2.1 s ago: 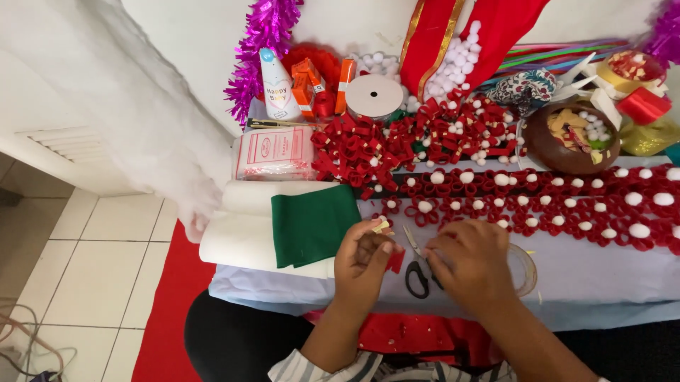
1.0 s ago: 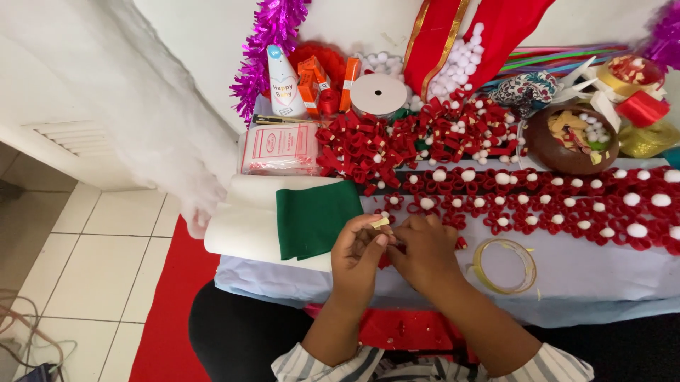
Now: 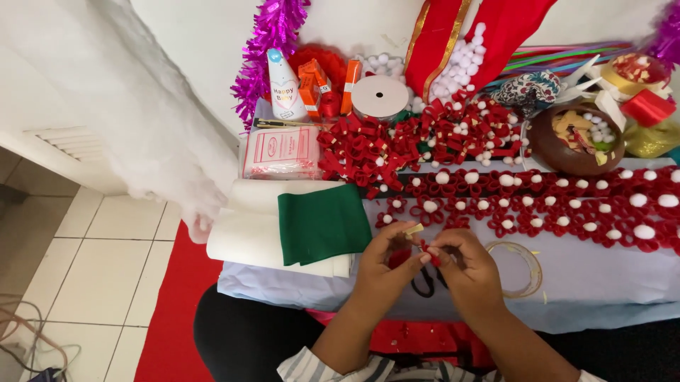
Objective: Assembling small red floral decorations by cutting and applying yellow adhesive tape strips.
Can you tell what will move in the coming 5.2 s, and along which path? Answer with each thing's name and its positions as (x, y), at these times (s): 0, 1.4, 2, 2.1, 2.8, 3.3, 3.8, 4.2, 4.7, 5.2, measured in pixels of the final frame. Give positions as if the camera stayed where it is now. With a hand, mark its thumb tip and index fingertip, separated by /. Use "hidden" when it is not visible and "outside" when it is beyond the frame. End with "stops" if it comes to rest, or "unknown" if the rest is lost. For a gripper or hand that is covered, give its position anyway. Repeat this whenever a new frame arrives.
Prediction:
small red ribbon piece: (430, 256) (407, 245) (419, 249) stops
short yellow tape strips: (413, 229) (376, 218) (388, 223) (388, 222) (383, 222) (386, 225) (391, 220) (414, 225) (391, 213) (389, 215)
left hand: (425, 261)/(413, 224) (401, 245)/(384, 214) (412, 253)/(400, 220) (413, 254)/(400, 219) (412, 251)/(399, 221) (413, 253)/(408, 227) (417, 256)/(397, 217) (430, 273)/(412, 218) (416, 254)/(389, 209) (415, 252)/(388, 210)
right hand: (432, 254)/(432, 246) (409, 265)/(413, 248) (424, 260)/(422, 251) (425, 258)/(423, 251) (426, 255)/(428, 248) (426, 254)/(425, 246) (429, 256)/(429, 246) (433, 248)/(436, 239) (438, 254)/(439, 249) (427, 257)/(428, 253)

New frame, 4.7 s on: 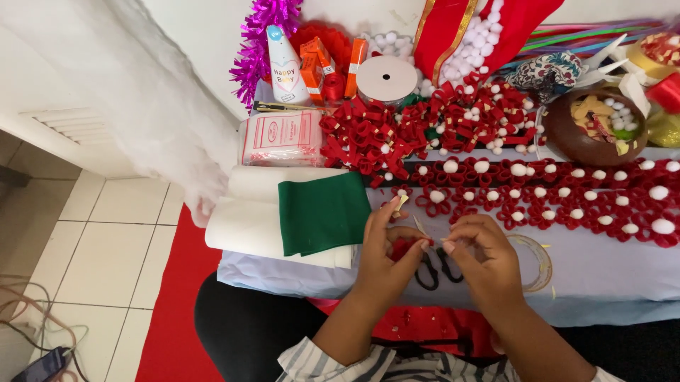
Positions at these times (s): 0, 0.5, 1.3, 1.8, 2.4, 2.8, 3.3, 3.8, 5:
small red ribbon piece: (430, 242) (429, 242) (430, 239) (433, 237) (433, 238) (433, 237) (430, 235) (456, 230) hidden
short yellow tape strips: (399, 204) (397, 205) (396, 208) (393, 210) (394, 212) (395, 211) (393, 210) (392, 215) (380, 212)
left hand: (424, 247)/(397, 199) (423, 245)/(396, 200) (425, 246)/(393, 204) (424, 244)/(392, 207) (425, 244)/(397, 208) (422, 244)/(392, 207) (419, 242)/(395, 206) (424, 242)/(418, 220) (395, 226)/(403, 216)
right hand: (448, 247)/(449, 242) (436, 250)/(437, 246) (440, 246)/(454, 233) (441, 245)/(444, 234) (439, 245)/(440, 235) (439, 246)/(443, 236) (434, 247)/(435, 228) (459, 238)/(460, 231) (419, 237)/(423, 235)

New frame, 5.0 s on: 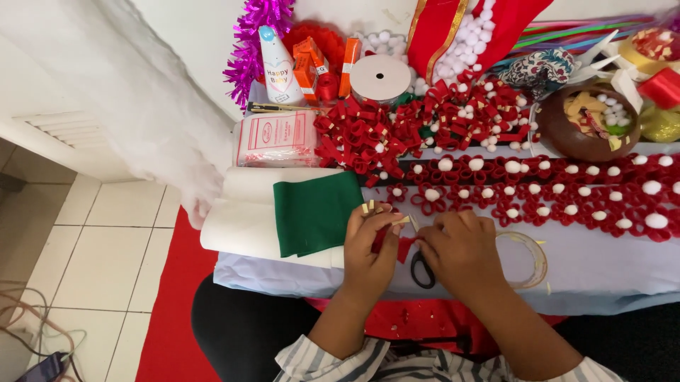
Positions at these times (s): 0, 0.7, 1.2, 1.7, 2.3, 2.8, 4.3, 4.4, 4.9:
small red ribbon piece: (405, 248) (428, 245) (422, 237) (427, 238) (425, 238) (427, 239) hidden hidden (514, 251)
short yellow tape strips: (378, 211) (400, 210) (383, 208) (383, 215) (384, 211) (386, 211) (559, 224) (562, 231) (504, 223)
left hand: (394, 224)/(402, 214) (426, 242)/(412, 208) (416, 233)/(396, 201) (420, 237)/(405, 211) (419, 241)/(399, 206) (422, 242)/(401, 207) (548, 286)/(570, 201) (551, 290)/(573, 214) (520, 261)/(524, 225)
right hand: (418, 235)/(422, 233) (431, 236)/(435, 239) (439, 236)/(432, 233) (428, 239)/(429, 234) (430, 249)/(432, 235) (431, 247)/(431, 237) (545, 251)/(545, 241) (550, 255)/(550, 243) (557, 269)/(560, 260)

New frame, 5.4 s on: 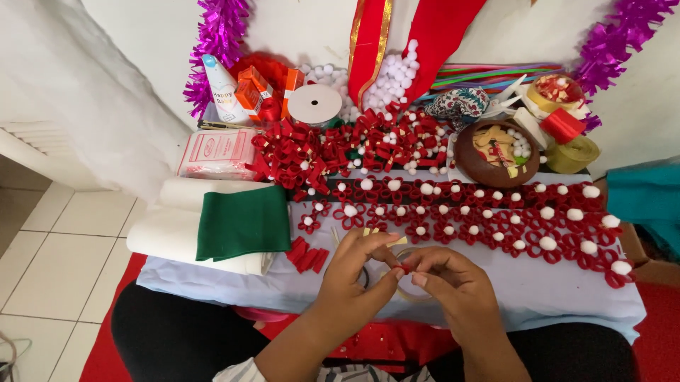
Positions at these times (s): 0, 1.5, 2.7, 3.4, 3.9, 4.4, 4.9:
small red ribbon piece: (405, 270) (404, 269) (392, 248) (396, 250) stops
short yellow tape strips: (380, 235) (376, 235) (347, 229) (351, 230) (353, 230) (354, 231) (360, 229)
left hand: (397, 277)/(398, 237) (397, 278)/(398, 239) (386, 256)/(374, 228) stops
right hand: (420, 280)/(421, 273) (412, 279)/(415, 272) (396, 263)/(398, 250) (399, 261)/(398, 246) (398, 261)/(399, 247) (398, 259)/(399, 248) (401, 262)/(403, 254)

